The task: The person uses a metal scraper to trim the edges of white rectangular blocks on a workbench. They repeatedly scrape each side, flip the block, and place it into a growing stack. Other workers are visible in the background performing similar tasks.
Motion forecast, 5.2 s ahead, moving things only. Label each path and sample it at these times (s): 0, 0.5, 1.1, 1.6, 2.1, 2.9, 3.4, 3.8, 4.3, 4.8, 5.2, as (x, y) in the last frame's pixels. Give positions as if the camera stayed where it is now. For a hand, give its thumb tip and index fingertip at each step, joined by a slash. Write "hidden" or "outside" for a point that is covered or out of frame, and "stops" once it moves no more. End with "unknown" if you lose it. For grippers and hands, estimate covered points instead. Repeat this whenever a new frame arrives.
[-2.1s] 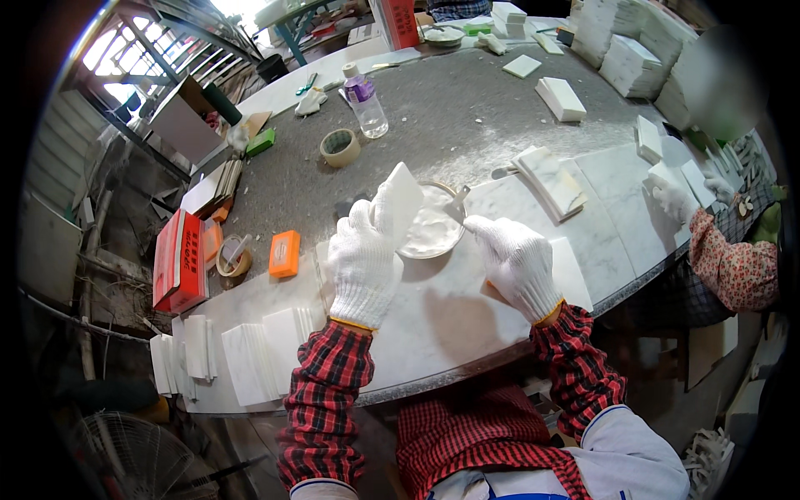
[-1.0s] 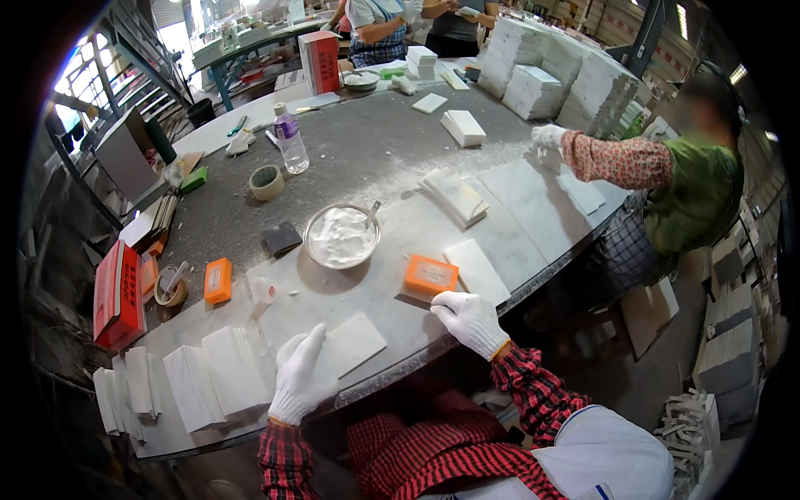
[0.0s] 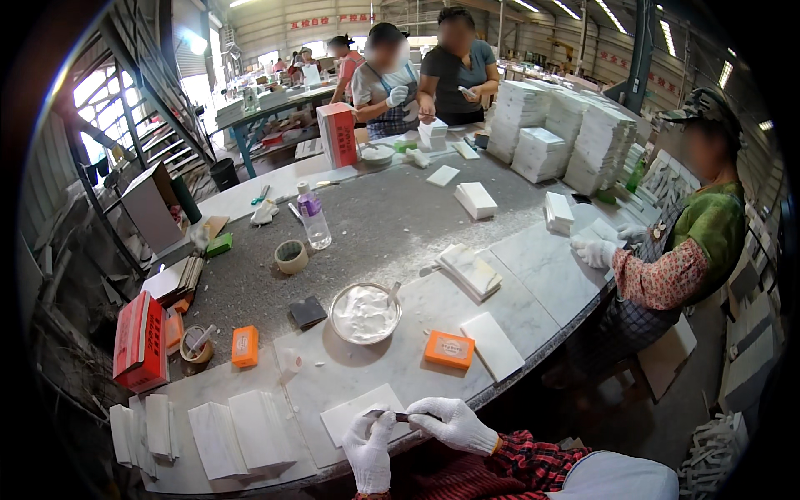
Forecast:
flat metal scraper blade: (398, 416) (427, 395) (430, 393) (432, 391) (427, 379) (427, 383) (427, 381) (430, 377) (430, 366) (421, 371) (418, 375)
left hand: (395, 419)/(381, 406) (409, 435)/(408, 433) (419, 430)/(422, 427) (410, 451)/(410, 450) (400, 454)/(401, 453) (383, 445)/(347, 420) (387, 441)/(349, 416) (389, 443)/(352, 419) (386, 437)/(350, 413) (398, 437)/(371, 407) (388, 447)/(381, 423)
right hand: (412, 418)/(405, 415) (435, 406)/(428, 403) (431, 445)/(419, 437) (444, 401)/(436, 404) (434, 387)/(433, 379) (434, 391)/(435, 383) (435, 389)/(436, 381) (437, 385)/(437, 377) (439, 376)/(439, 368) (433, 380)/(432, 370) (429, 384)/(427, 373)

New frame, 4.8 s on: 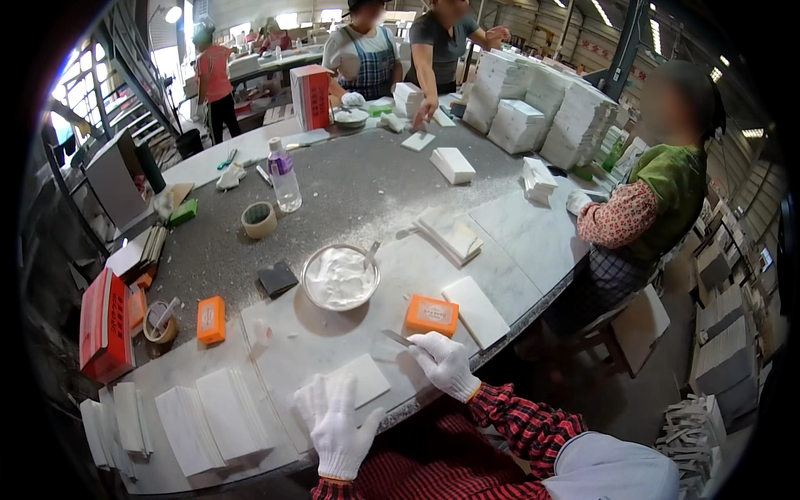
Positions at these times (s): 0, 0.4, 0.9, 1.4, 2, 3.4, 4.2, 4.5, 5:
flat metal scraper blade: (400, 340) (397, 344) (374, 374) (363, 382) (355, 387) (342, 394) (414, 371) stops
left hand: (379, 413)/(348, 381) (369, 424)/(361, 398) (349, 414)/(325, 376) (345, 416)/(312, 377) (345, 416)/(313, 378) (344, 416)/(311, 378) (369, 438)/(352, 412) (391, 436)/(379, 397) (337, 421)/(313, 372)
right hand: (413, 349)/(411, 339) (409, 353)/(406, 341) (393, 386)/(385, 371) (384, 394)/(372, 375) (375, 398)/(358, 377) (366, 402)/(350, 382) (430, 385)/(421, 371) stops

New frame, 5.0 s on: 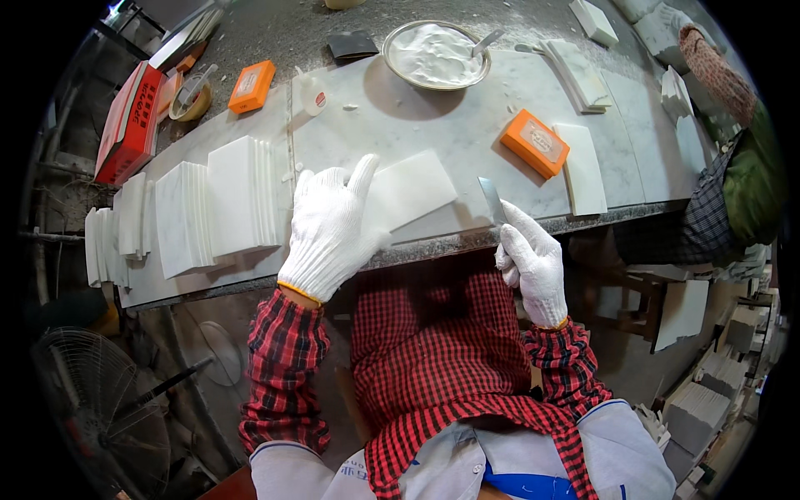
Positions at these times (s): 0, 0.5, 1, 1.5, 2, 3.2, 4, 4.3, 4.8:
white rectangular marble tile: (400, 194) (435, 202) (442, 172) (428, 160) (438, 195) (424, 179) (458, 217) (485, 234) (480, 210)
flat metal scraper blade: (492, 201) (526, 181) (539, 189) (528, 186) (535, 194) (510, 122) hidden hidden hidden
left hand: (374, 232)/(367, 159) (409, 210)/(424, 190) (422, 186)/(432, 171) (426, 182)/(420, 156) (428, 209)/(432, 190) (404, 196)/(417, 174) (454, 257)/(453, 227) (471, 264)/(465, 231) (468, 230)/(459, 206)
right hand: (506, 225)/(497, 205) (543, 213)/(529, 185) (550, 220)/(524, 210) (542, 207)/(526, 204) (512, 203)/(515, 203) (535, 137)/(528, 118) (463, 214)/(483, 163) (511, 213)/(501, 192) (579, 251)/(593, 229)

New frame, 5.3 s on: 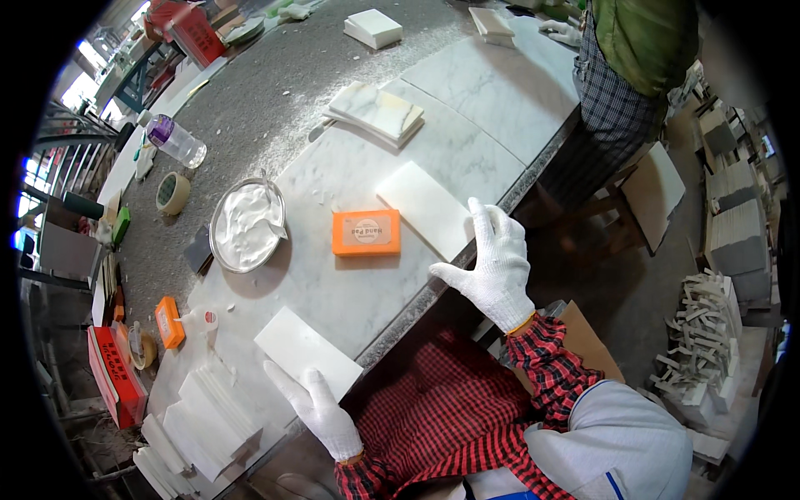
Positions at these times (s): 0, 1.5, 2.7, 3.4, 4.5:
white rectangular marble tile: (308, 355) (290, 334) hidden hidden (346, 380)
white rectangular marble tile: (428, 209) (317, 367) (325, 360) (303, 354) (285, 364)
flat metal scraper blade: hidden (281, 230) (315, 341) (336, 335) (331, 278)
left hand: (306, 373)/(269, 359) (264, 409)/(277, 354) (257, 395)/(291, 345) (239, 390)/(276, 329) (235, 408)/(248, 338)
right hand: (442, 264)/(477, 200) (274, 247)/(276, 210) (340, 338)/(327, 330) (362, 331)/(346, 323) (357, 286)/(346, 266)

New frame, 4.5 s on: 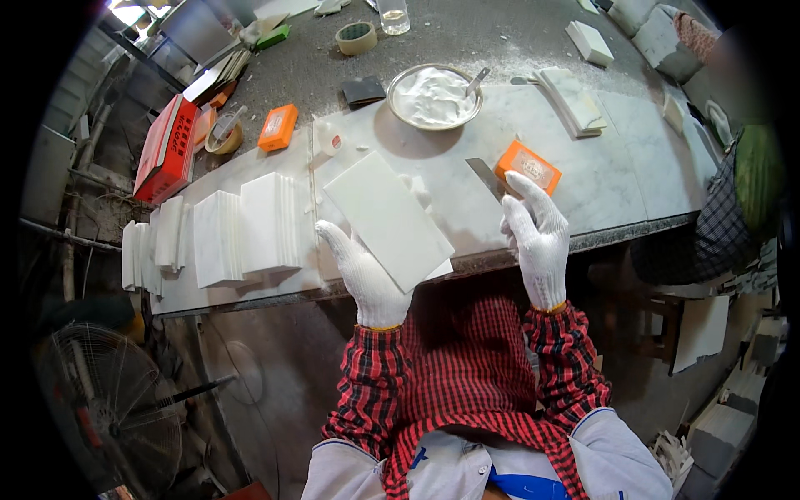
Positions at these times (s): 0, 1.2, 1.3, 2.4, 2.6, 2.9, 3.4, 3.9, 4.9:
white rectangular marble tile: (439, 269) (388, 203) (387, 208) (409, 229) (404, 242) (415, 253) (526, 248) (547, 259) (566, 242)
white rectangular marble tile: (389, 221) (440, 238) (443, 237) (557, 230) (571, 226) (580, 212) stops
flat metal scraper blade: (488, 180) hidden hidden (457, 125) stops
left hand: (315, 222)/(370, 177) (406, 222)/(439, 210) (413, 226)/(440, 219) (404, 272)/(363, 248) (397, 278)/(382, 252) (415, 293)/(416, 261) (529, 293)/(524, 264) (554, 301)/(546, 275) (536, 264)/(528, 243)
right hand: (507, 199)/(504, 181) (472, 255)/(474, 226) (465, 261)/(467, 235) (560, 245)/(535, 240) (599, 235)/(581, 236) (613, 217)/(609, 212) (634, 253)/(619, 243) (590, 291)/(574, 278) (609, 265)/(596, 254)

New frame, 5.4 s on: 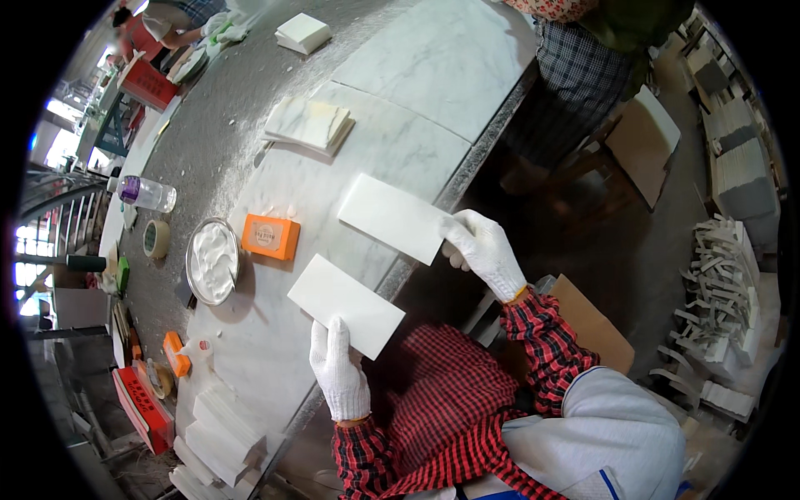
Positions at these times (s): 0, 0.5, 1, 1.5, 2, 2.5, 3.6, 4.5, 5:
white rectangular marble tile: (346, 305) (344, 307) (400, 266) (394, 217) (395, 217) (391, 211) (378, 206) stops
left hand: (336, 319)/(338, 303) (333, 320)/(336, 305) (399, 290)/(397, 269) (430, 334)/(429, 316) (442, 342)/(442, 364) (425, 353)/(432, 369) (271, 447)/(264, 423) (253, 427)/(216, 441) (245, 429)/(205, 446)
right hand: (446, 220)/(446, 235) (449, 208)/(446, 238) (455, 257)/(437, 265) (437, 212)/(427, 220) (441, 228)/(450, 188) (419, 248)/(418, 196) (296, 448)/(267, 434) (311, 367)/(296, 366) (308, 379)/(295, 378)

